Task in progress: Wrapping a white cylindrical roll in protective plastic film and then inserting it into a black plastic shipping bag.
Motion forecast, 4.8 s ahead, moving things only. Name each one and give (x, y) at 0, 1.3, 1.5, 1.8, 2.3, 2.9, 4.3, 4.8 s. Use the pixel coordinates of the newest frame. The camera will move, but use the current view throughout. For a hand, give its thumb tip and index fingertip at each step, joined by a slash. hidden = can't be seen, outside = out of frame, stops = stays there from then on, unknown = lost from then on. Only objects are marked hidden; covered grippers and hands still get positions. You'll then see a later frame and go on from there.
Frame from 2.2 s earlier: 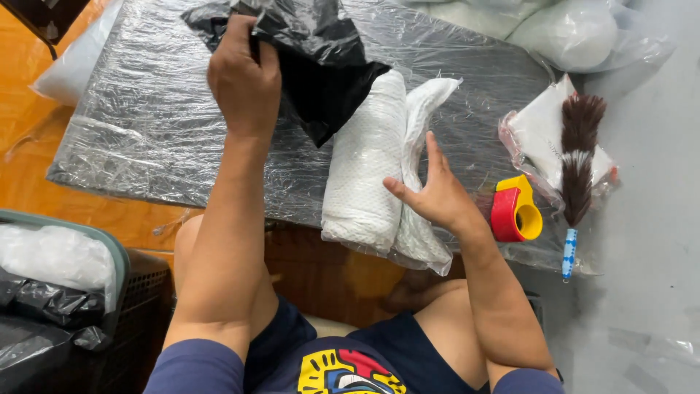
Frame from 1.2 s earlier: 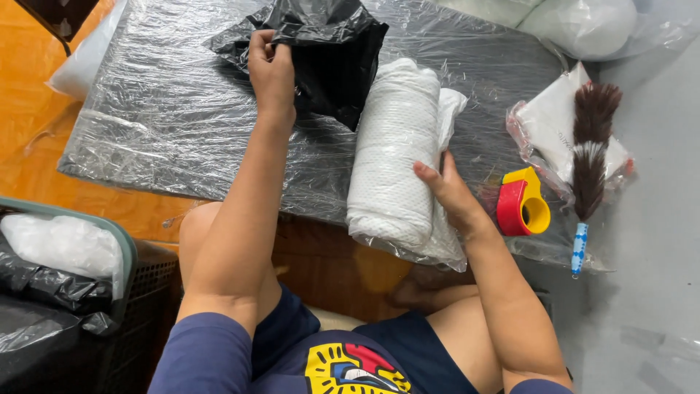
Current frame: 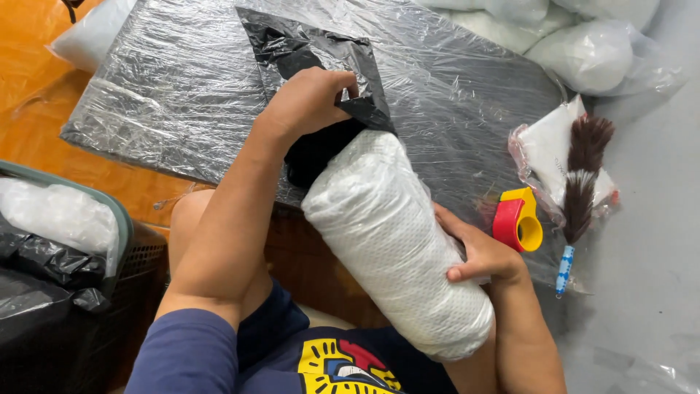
white plastic-wrapped roll: (398, 243) (416, 213) (415, 205) (390, 189) (387, 200) (386, 204) (408, 159) (411, 159)
black plastic shipping bag: (317, 82) (453, 74) (467, 76) (483, 72) (472, 87) (445, 95) (410, 80) (413, 89)
left hand: (346, 118)/(351, 98) (415, 186)/(432, 147) (415, 144)/(375, 64) (414, 155)/(385, 53) (407, 179)/(377, 79) (396, 190)/(365, 109) (421, 206)/(371, 114) (406, 187)/(376, 121)
right hand: (454, 284)/(420, 207) (401, 200)/(491, 137) (412, 194)/(496, 139) (398, 182)/(477, 136) (465, 192)/(460, 164) (420, 183)/(442, 158) (413, 161)/(429, 163) (431, 148)/(457, 129)

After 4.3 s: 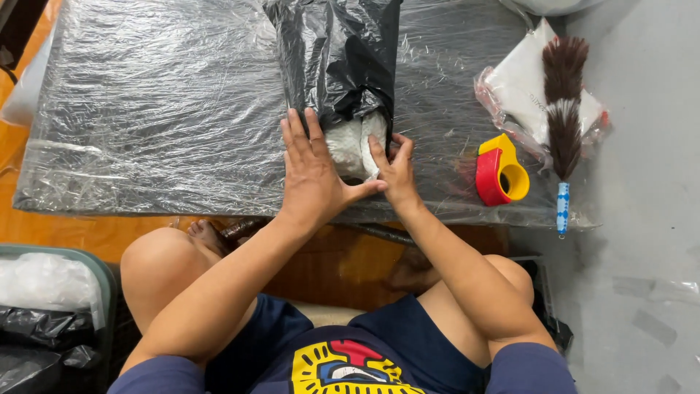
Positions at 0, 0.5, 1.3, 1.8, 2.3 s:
white plastic-wrapped roll: (353, 144) (353, 145) (352, 149) (355, 155) (354, 159)
black plastic shipping bag: (339, 57) (340, 67) (340, 71) stops
left hand: (384, 188)/(303, 108) (368, 170)/(311, 113) (369, 168)/(321, 127) (372, 171)/(331, 131) (372, 171)/(334, 121)
right hand: (371, 140)/(394, 135) (381, 124)/(403, 95) (380, 173)/(383, 151) (363, 135)/(377, 93) (374, 159)/(370, 142)

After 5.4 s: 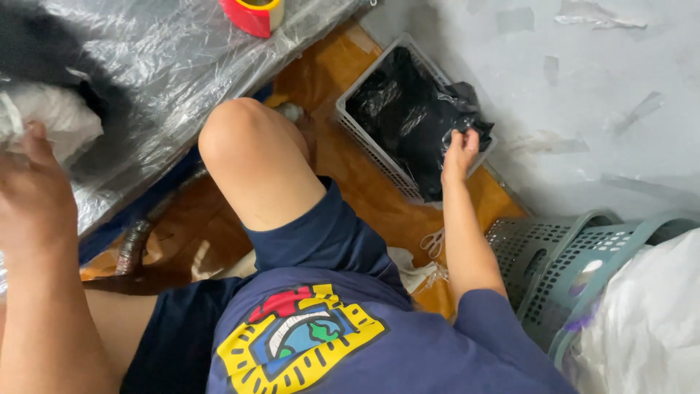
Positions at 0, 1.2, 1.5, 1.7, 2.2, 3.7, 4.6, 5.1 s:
black plastic shipping bag: (459, 112) (70, 150) (98, 163) (84, 178) (122, 235) (267, 207) (121, 162) (119, 161)
right hand: (457, 132)/(460, 125) (143, 265)/(131, 272) (171, 260)/(158, 270) (162, 281)/(141, 270) (118, 160)/(115, 154) (342, 170)/(349, 170) (71, 34)/(91, 37) (115, 55)/(115, 67)

